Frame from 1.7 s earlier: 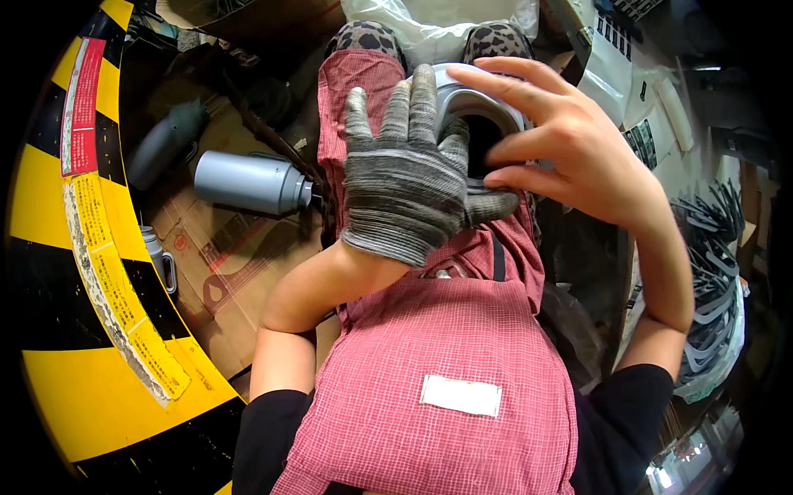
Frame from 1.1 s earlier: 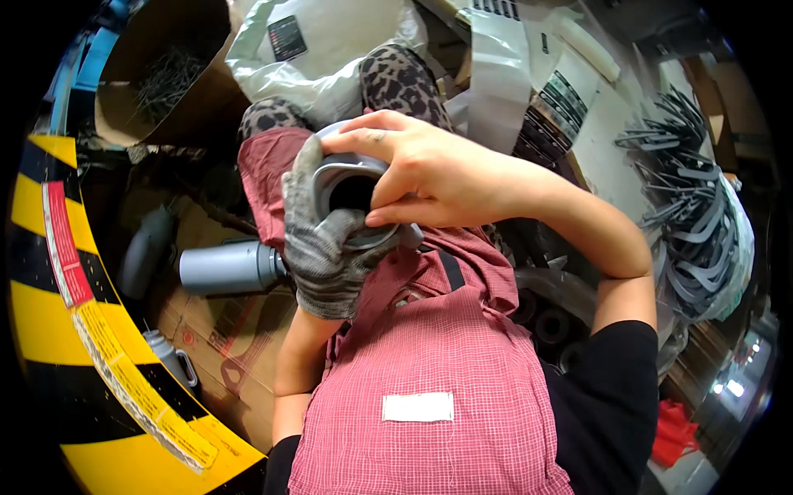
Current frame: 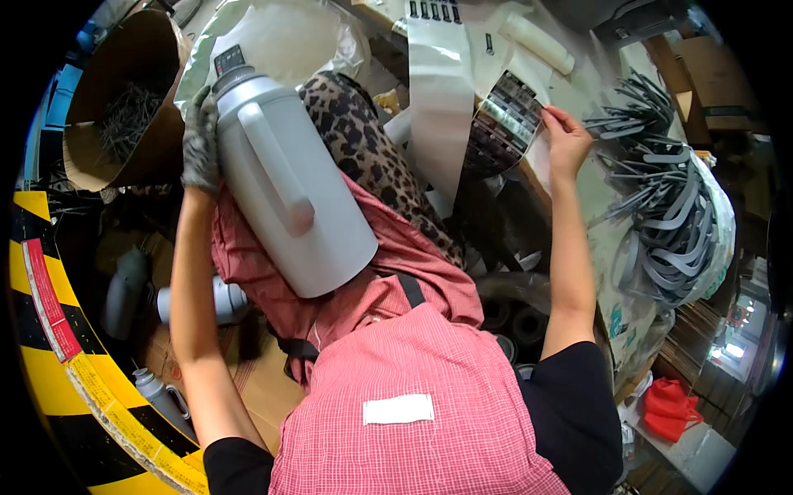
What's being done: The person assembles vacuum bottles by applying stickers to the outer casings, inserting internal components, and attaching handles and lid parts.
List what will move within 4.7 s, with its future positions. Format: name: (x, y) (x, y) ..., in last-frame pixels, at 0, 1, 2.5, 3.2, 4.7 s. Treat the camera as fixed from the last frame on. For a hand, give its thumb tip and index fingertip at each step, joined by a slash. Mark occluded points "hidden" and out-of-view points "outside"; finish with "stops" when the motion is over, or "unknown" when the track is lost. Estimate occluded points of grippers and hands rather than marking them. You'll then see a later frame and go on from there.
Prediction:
grey vacuum bottle casing: (295, 186) (281, 204) (287, 202) stops
rectangular product label: (520, 92) (336, 247) hidden hidden hidden
white backing strip of logo stickers: (440, 93) (440, 93) (439, 94) (439, 84) (434, 74)
left hand: (212, 101)/(210, 83) (337, 261)/(328, 235) (418, 55)/(435, 29) (404, 88)/(404, 65) (198, 183)/(238, 172)
right hand: (544, 111)/(545, 104) (338, 232)/(337, 209) (434, 5)/outside (416, 19)/(409, 5) (258, 142)/(261, 134)

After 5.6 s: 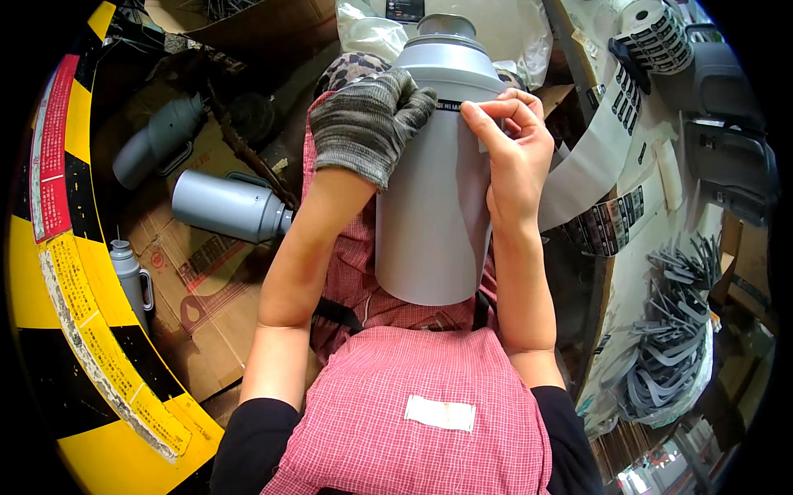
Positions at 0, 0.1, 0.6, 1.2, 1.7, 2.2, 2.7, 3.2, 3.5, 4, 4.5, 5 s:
grey vacuum bottle casing: (436, 179) (429, 177) (427, 170) (369, 196) (373, 148) (379, 91) (311, 117) (316, 182) (360, 183) (391, 211) (395, 285) (349, 197)
grey threaded base cap: hidden hidden hidden hidden (446, 345) (526, 356) (474, 282) (498, 260) (590, 291) (582, 225) (502, 288) (454, 250)
narrow black logo sticker: (449, 106) (433, 104) (418, 92) (286, 154) (254, 184) (228, 212) (207, 238) (243, 269) (268, 288) hidden hidden hidden
left hand: (426, 93)/(402, 92) (385, 90)/(355, 92) (381, 58)/(379, 33) (370, 8)/(386, 12) (260, 66)/(274, 11) (265, 69)/(284, 56) (200, 180)/(197, 149) (219, 231)/(210, 201) (246, 229)/(238, 200) (204, 230)/(187, 219) (158, 420)/(119, 360) (189, 177)/(185, 86)
right hand: (467, 105)/(475, 110) (469, 107)/(482, 99) (552, 163)/(561, 133) (502, 339)/(507, 338) (433, 329)/(443, 329) (537, 355)/(537, 340) (489, 315)/(494, 301) (502, 309)/(517, 277) (541, 374)/(592, 362) (566, 274)/(584, 233) (534, 254)/(524, 232) (609, 383)/(617, 377)

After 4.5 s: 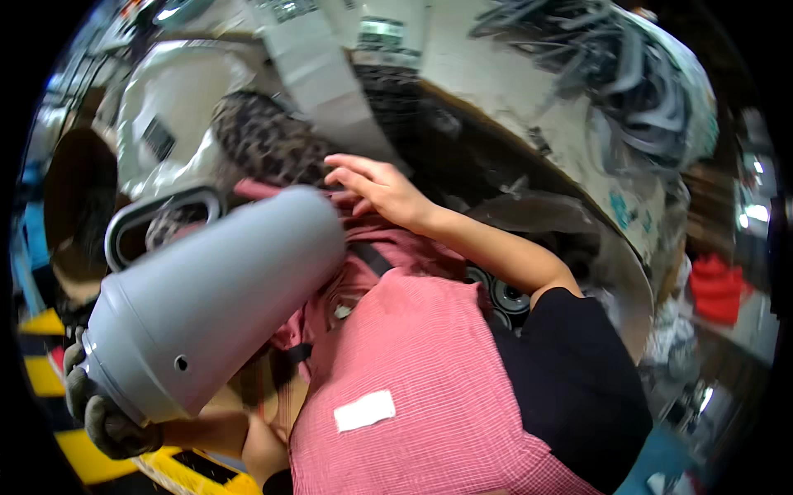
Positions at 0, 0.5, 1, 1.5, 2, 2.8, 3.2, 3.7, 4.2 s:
grey vacuum bottle casing: (217, 303) (203, 277) (224, 294) (231, 307) (244, 311) (134, 446) (143, 276) hidden outside
grey threaded base cap: (320, 223) (316, 229) hidden hidden hidden hidden hidden outside hidden
grey U-shaped carry handle: hidden (605, 136) (651, 14) (211, 68) (160, 167) (178, 139) outside outside hidden
left hand: (112, 422)/(83, 386) (114, 337)/(91, 307) (210, 361)/(158, 362) (282, 371)/(165, 375) (147, 318)/(151, 276) (177, 323)/(190, 283) (101, 293)/(77, 263) (203, 303)/(198, 293) (215, 302)/(207, 294)
right hand: (346, 166)/(334, 161) (625, 170)/(624, 157) (581, 55)/(602, 40) (231, 108)/(217, 50) (240, 155)/(224, 112) (305, 147)/(271, 158) (169, 151)/(169, 164) outside outside

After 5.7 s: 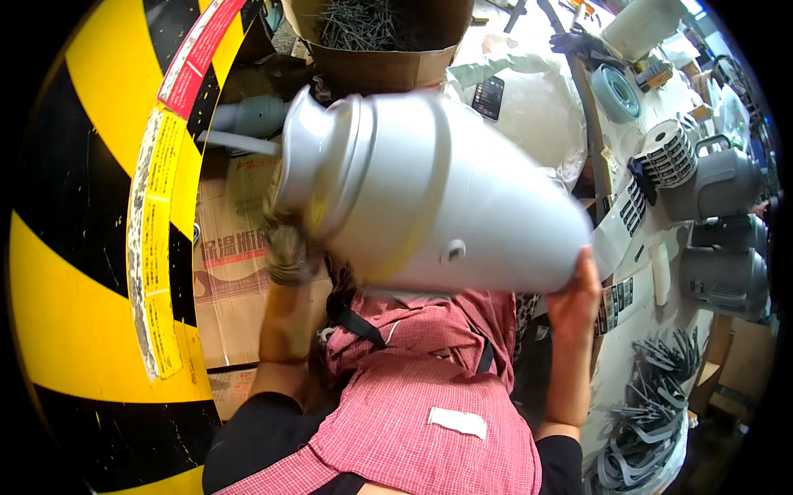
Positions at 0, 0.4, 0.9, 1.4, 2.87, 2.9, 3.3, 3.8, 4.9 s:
grey vacuum bottle casing: (434, 192) (499, 278) (513, 311) outside (518, 265) (518, 265) (496, 289) (515, 259) (466, 234)
white sealing ring: hidden hidden hidden hidden (554, 138) (551, 163) (491, 286) (521, 267) hidden
thin grey plastic stick: (238, 142) (455, 362) (485, 404) hidden hidden hidden hidden hidden hidden
left hand: (273, 228)/(304, 150) (469, 339)/(517, 226) (484, 358)/(550, 301) (459, 7)/outside (491, 261)/(508, 221) (504, 253)/(548, 232) (482, 307)/(469, 277) (514, 315)/(509, 232) (393, 158)/(418, 91)
right hand: (585, 242)/(565, 231) (518, 343)/(596, 211) (478, 361)/(497, 338) (669, 199)/(699, 134) (574, 154)/(565, 132) (580, 169)/(564, 143) (524, 276)/(505, 248) (534, 310)/(538, 290) (638, 303)/(646, 296)

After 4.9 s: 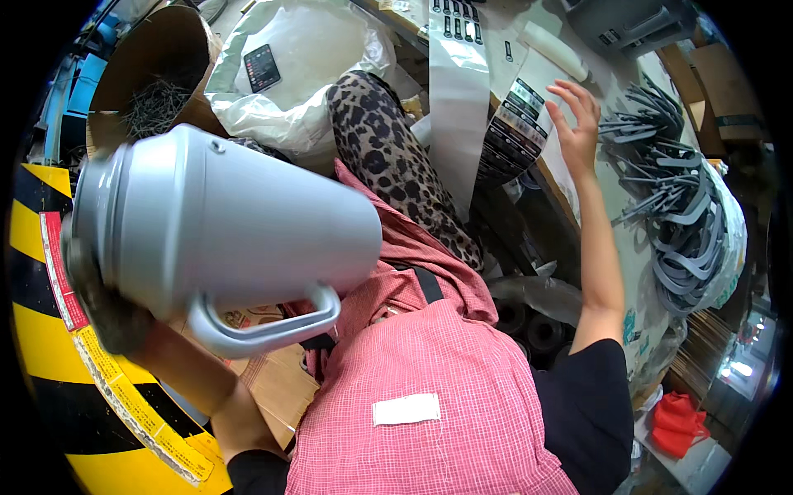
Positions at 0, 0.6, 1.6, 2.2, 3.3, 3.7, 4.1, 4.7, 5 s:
grey vacuum bottle casing: (229, 235) (327, 190) (325, 206) (330, 203) (311, 198) (336, 201) (331, 195) (327, 182) (328, 184)
rectangular product label: (529, 95) (532, 96) (371, 253) (373, 247) hidden hidden hidden hidden hidden
left hand: (120, 271)/(103, 219) (254, 110)/(258, 95) (363, 269)/(341, 244) (354, 262)/(367, 244) (235, 115)/(243, 103) (291, 68)/(282, 75) (285, 84)/(290, 79) (269, 171)/(255, 153) (268, 172)/(255, 155)
right hand: (548, 99)/(551, 86) (549, 105)/(551, 98) (375, 235)/(381, 220) (391, 216)/(401, 201) (448, 21)/(446, 14) (451, 20)/(448, 11) stops

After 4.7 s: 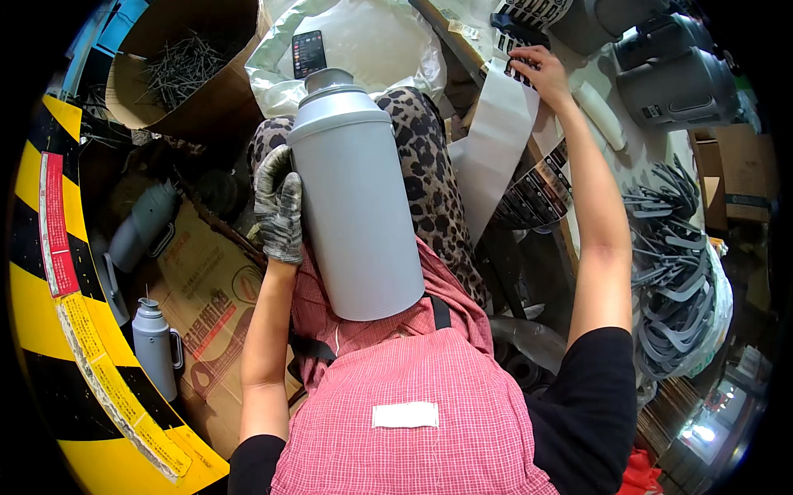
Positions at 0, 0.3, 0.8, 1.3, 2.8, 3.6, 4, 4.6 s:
grey vacuum bottle casing: (357, 198) (357, 199) (356, 201) (353, 204) (351, 205) (299, 233) (271, 312) (323, 238)
narrow black logo sticker: hidden hidden (508, 63) (507, 67) (341, 146) hidden hidden hidden
left hand: (297, 172)/(285, 148) (295, 172)/(285, 149) (293, 172)/(288, 151) (290, 178)/(285, 157) (327, 140)/(312, 148) (191, 174)/(192, 144) (117, 368)/(133, 264) (199, 256)/(186, 160)
right hand: (512, 59)/(511, 50) (513, 56)/(513, 50) (510, 54)/(508, 45) (515, 63)/(516, 57) (352, 138)/(365, 137) (360, 168)/(349, 133) (384, 168)/(379, 167) (488, 358)/(487, 358)

